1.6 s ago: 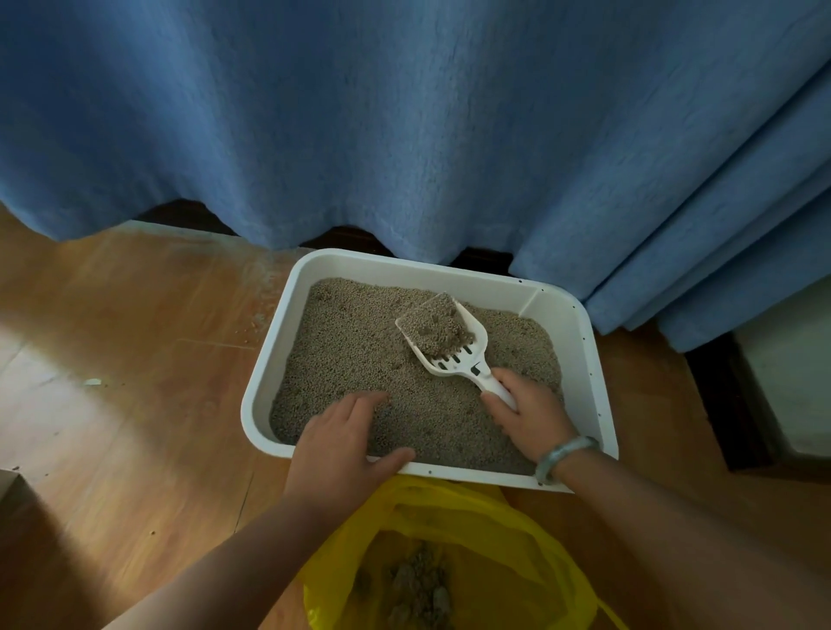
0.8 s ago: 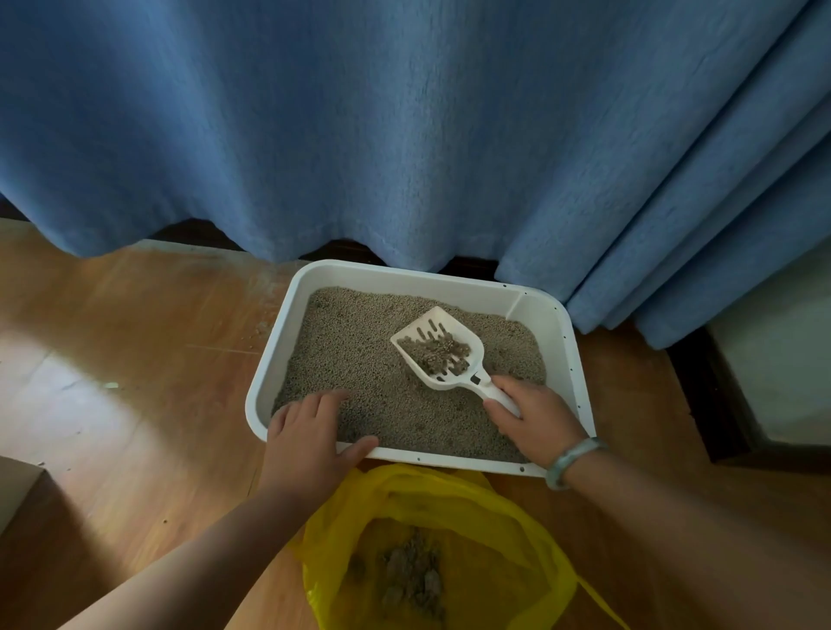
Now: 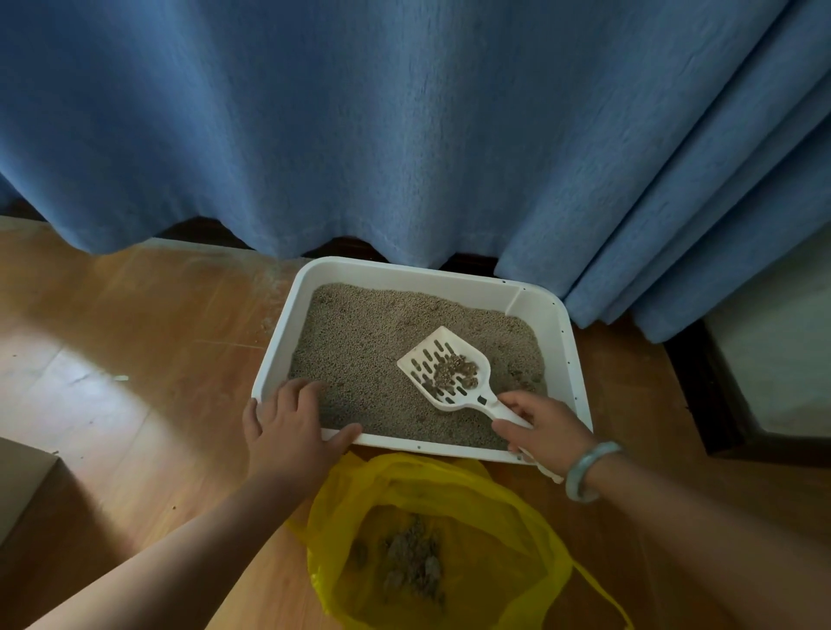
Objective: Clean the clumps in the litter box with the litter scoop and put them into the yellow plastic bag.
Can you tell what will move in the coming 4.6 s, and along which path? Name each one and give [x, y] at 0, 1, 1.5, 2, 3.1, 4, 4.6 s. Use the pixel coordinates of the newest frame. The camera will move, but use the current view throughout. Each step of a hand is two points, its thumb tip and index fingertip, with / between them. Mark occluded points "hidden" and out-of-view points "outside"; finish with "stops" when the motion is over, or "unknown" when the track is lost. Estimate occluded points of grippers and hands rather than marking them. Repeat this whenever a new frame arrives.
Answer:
white slotted litter scoop: [471, 388] [453, 522] [446, 522] [443, 511] [521, 418] [520, 413] [459, 349]
left hand: [356, 415]/[321, 374] [340, 421]/[288, 371] [339, 423]/[288, 371] [339, 424]/[287, 372] [347, 411]/[298, 366] [365, 417]/[328, 373] [475, 395]/[468, 398]
right hand: [494, 420]/[486, 400] [504, 552]/[481, 514] [503, 540]/[478, 521] [502, 532]/[483, 501] [529, 441]/[532, 438] [522, 444]/[531, 439] [458, 428]/[461, 383]

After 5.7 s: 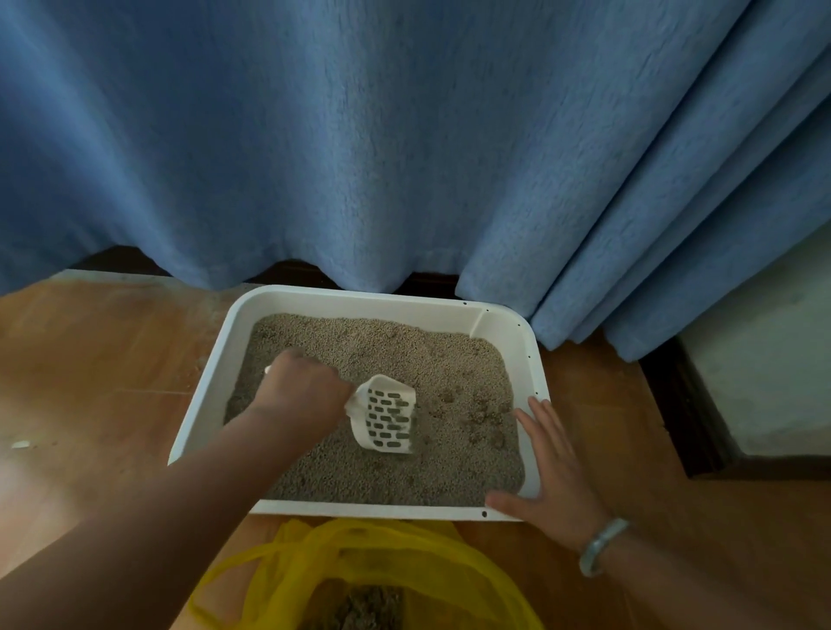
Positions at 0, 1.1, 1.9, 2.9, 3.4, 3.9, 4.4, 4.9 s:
white slotted litter scoop: [367, 410] [444, 436] [395, 412] [450, 398] [452, 426] [455, 430] [428, 380] [452, 368]
left hand: [346, 393]/[347, 385] [418, 441]/[424, 425] [367, 422]/[375, 399] [434, 390]/[445, 368] [427, 425]/[435, 402] [424, 431]/[434, 408] [406, 377]/[415, 352] [431, 361]/[440, 341]
right hand: [485, 494]/[511, 404] [483, 496]/[527, 394] [484, 492]/[521, 398] stops

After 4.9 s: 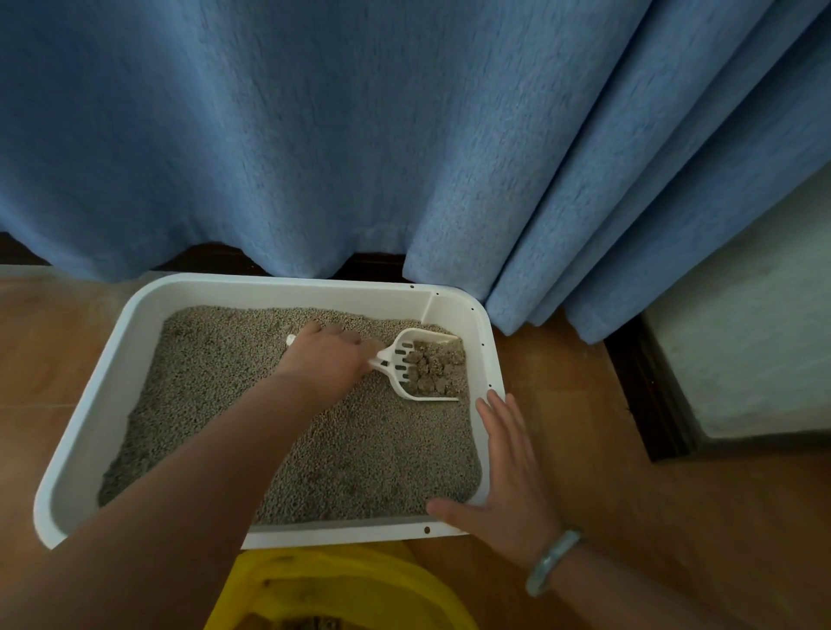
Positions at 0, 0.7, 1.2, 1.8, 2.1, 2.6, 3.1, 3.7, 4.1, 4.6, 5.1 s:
white slotted litter scoop: [399, 361] [387, 378] [334, 421] [251, 489] [185, 577] outside outside outside outside outside [239, 584]
left hand: [373, 355]/[385, 331] [353, 384]/[364, 351] [292, 438]/[308, 398] [198, 528]/[218, 488] outside/[160, 566] outside outside outside outside outside [157, 629]/[149, 589]
right hand: [426, 507]/[469, 397] [425, 508]/[468, 398] [430, 497]/[472, 393] [391, 546]/[415, 439] [369, 550]/[377, 517] [384, 564]/[369, 525] [383, 570]/[373, 513] [381, 569]/[371, 515] [382, 568]/[372, 514] [381, 568]/[372, 512] [375, 577]/[372, 511]

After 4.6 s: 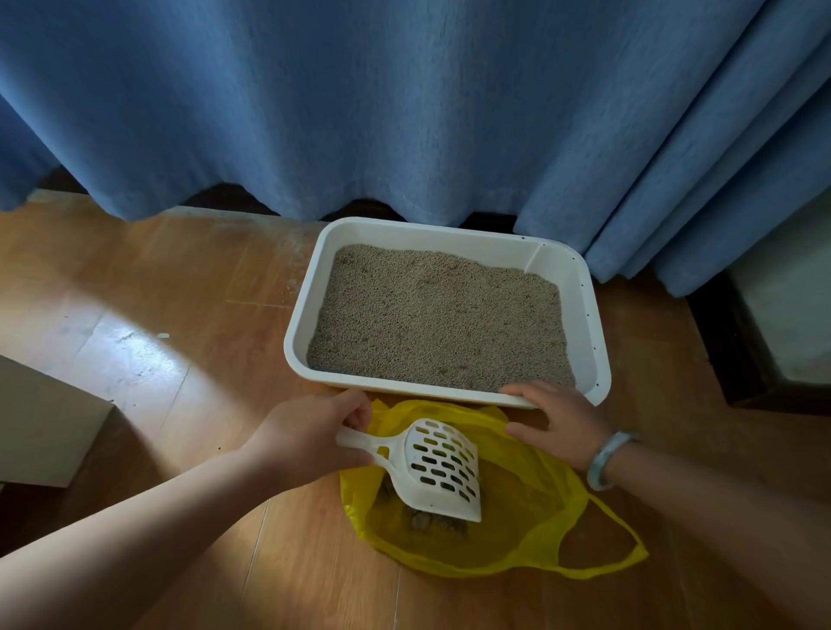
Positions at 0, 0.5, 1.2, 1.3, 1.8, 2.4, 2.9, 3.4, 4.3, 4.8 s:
white slotted litter scoop: [409, 460] [423, 397] [403, 326] [405, 329] [381, 329] [407, 345] [410, 342] [465, 358] [478, 344] [463, 332]
left hand: [373, 457]/[361, 428] [378, 411]/[371, 390] [384, 309]/[387, 312] [387, 307]/[395, 309] [375, 300]/[376, 310] [392, 342]/[397, 324] [393, 333]/[398, 326] [449, 351]/[448, 346] [456, 347]/[457, 338] [440, 339]/[442, 324]
right hand: [503, 421]/[495, 388] [500, 424]/[494, 388] [494, 413]/[492, 388] [501, 402]/[498, 378] [520, 369]/[522, 356] [514, 381]/[518, 358] [512, 384]/[517, 356] [527, 375]/[550, 333] stops

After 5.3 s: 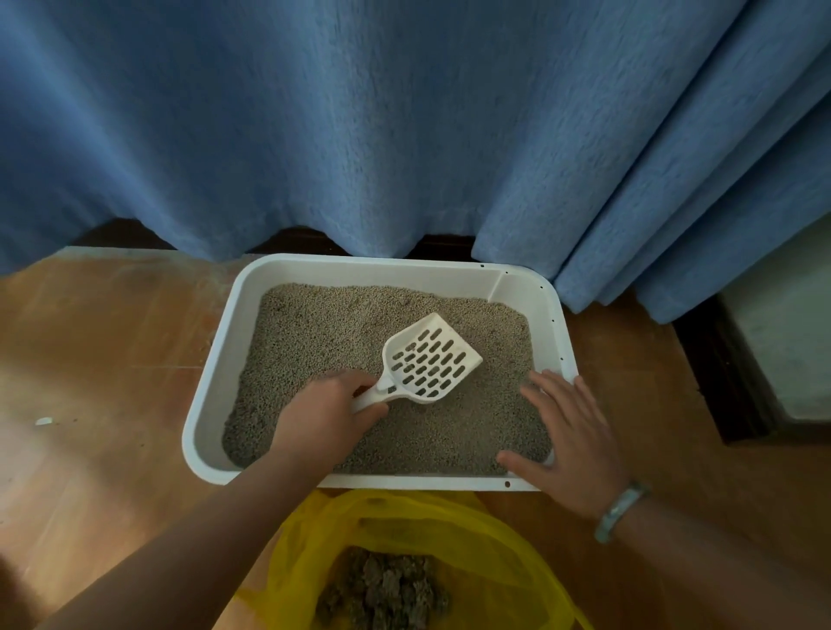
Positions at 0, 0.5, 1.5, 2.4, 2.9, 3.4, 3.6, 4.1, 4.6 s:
white slotted litter scoop: [404, 374] [436, 353] [487, 371] [429, 316] [349, 307] [335, 323] [349, 337] [395, 368] [419, 395]
left hand: [385, 399]/[379, 379] [443, 394]/[441, 385] [264, 417]/[222, 361] [276, 412]/[220, 345] [271, 406]/[217, 342] [270, 399]/[210, 340] [265, 388]/[209, 340] [268, 418]/[203, 371] [275, 453]/[199, 390]
right hand: [498, 445]/[515, 389] [438, 382]/[433, 369] [503, 402]/[506, 386] [452, 323]/[440, 305] [369, 308]/[360, 294] [360, 343]/[351, 316] [380, 357]/[368, 329] [427, 395]/[414, 362] [454, 417]/[441, 383]

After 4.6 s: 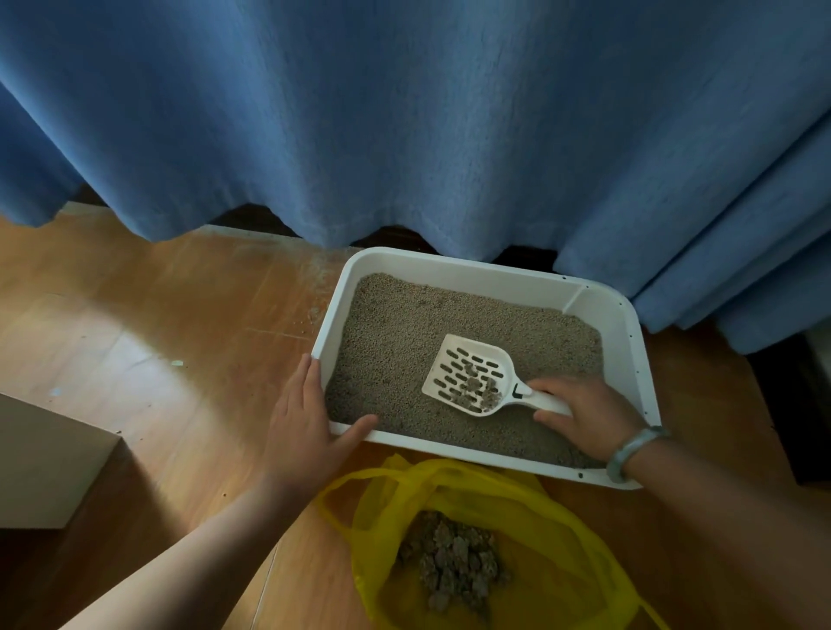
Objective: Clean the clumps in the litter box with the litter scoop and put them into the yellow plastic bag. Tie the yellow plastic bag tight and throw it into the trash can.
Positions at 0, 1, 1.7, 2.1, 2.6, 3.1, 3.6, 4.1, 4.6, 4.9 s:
white slotted litter scoop: [500, 386] [527, 508] [522, 555] [514, 576] [524, 511] [585, 438] [744, 461] [713, 488] [733, 512] [733, 512]
yellow plastic bag: [483, 548] [483, 548] [483, 548] [483, 548] [483, 548] [483, 548] [483, 548] [483, 548] [483, 548] [465, 547]
left hand: [380, 412]/[317, 352] [355, 418]/[312, 372] [360, 425]/[313, 370] [361, 427]/[313, 370] [359, 429]/[314, 374] [427, 471]/[429, 449] [524, 503]/[504, 458] [518, 519]/[509, 459] [513, 525]/[502, 449] [457, 518]/[448, 441]
right hand: [533, 409]/[522, 378] [574, 545]/[548, 493] [572, 582]/[547, 551] [571, 582]/[543, 534] [565, 540]/[549, 512] [592, 501]/[605, 470] [727, 510]/[746, 497] [701, 524]/[710, 517] [616, 615]/[624, 560] [609, 613]/[584, 560]

